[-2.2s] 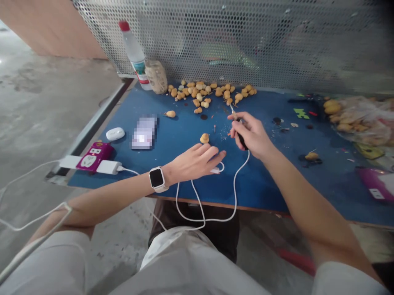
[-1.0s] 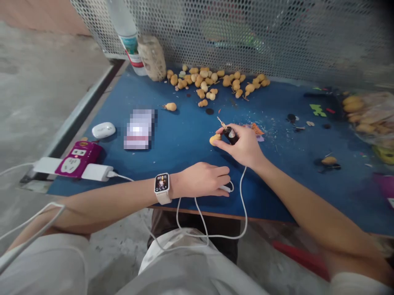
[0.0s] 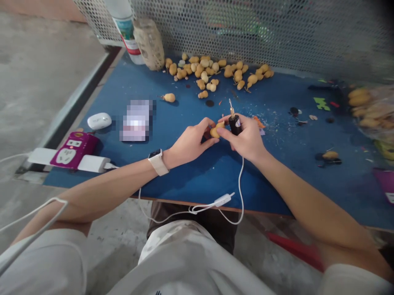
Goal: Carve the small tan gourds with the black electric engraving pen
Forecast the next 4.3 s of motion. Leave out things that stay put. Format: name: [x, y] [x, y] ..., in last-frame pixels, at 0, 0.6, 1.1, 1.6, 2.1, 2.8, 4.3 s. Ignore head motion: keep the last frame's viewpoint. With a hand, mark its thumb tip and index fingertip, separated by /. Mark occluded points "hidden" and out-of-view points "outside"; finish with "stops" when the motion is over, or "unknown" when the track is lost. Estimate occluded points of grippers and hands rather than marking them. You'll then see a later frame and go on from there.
black electric engraving pen: [235, 124] [234, 120] [238, 130] [233, 130] [236, 132] [234, 132] [231, 135]
small tan gourd: [216, 131] [205, 116] [206, 121] [206, 120] [207, 121] [209, 125] [209, 129]
left hand: [214, 139]/[214, 130] [206, 121]/[206, 118] [203, 124]/[207, 123] [204, 118]/[206, 123] [204, 121]/[207, 124] [207, 123]/[209, 127] [216, 133]/[207, 136]
right hand: [210, 128]/[219, 125] [228, 117]/[225, 121] [227, 130]/[228, 134] [226, 133]/[226, 131] [229, 134]/[227, 131] [225, 133]/[231, 138] [222, 137]/[227, 141]

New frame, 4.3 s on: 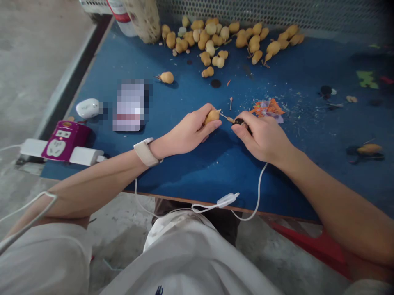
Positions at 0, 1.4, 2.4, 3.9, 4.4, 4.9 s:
left hand: [222, 121]/[211, 124] [218, 123]/[212, 124] [215, 124]/[210, 125] stops

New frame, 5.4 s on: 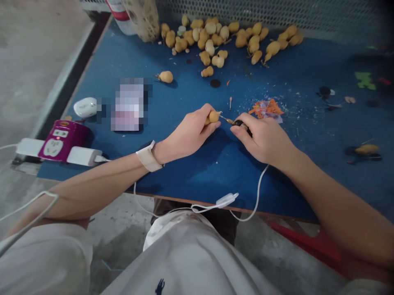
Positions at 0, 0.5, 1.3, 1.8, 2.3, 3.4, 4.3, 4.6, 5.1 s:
left hand: [216, 124]/[209, 124] [215, 123]/[208, 124] [215, 123]/[207, 124] [217, 122]/[207, 124] [218, 118]/[212, 121] [220, 118]/[208, 126] [224, 118]/[207, 129] [218, 123]/[207, 127] [214, 124]/[210, 124]

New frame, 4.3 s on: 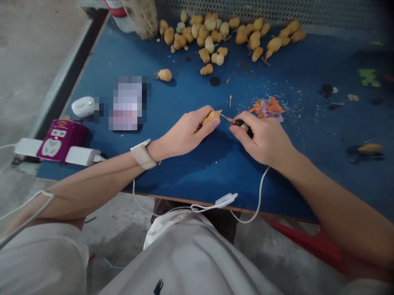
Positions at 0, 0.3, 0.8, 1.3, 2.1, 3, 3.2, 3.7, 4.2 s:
left hand: [224, 117]/[206, 128] [217, 122]/[207, 126] [213, 123]/[210, 124] [220, 113]/[210, 119] [218, 114]/[214, 120] [216, 116]/[212, 120] [217, 116]/[212, 121] [215, 119]/[210, 120] [212, 122]/[211, 120]

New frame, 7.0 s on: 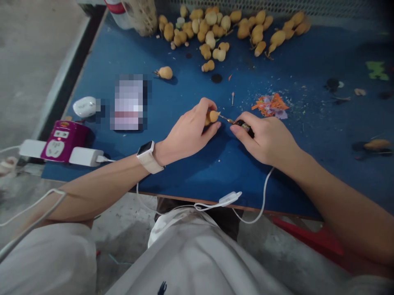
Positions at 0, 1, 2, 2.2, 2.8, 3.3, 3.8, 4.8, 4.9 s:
left hand: [215, 123]/[216, 114] [215, 121]/[210, 126] stops

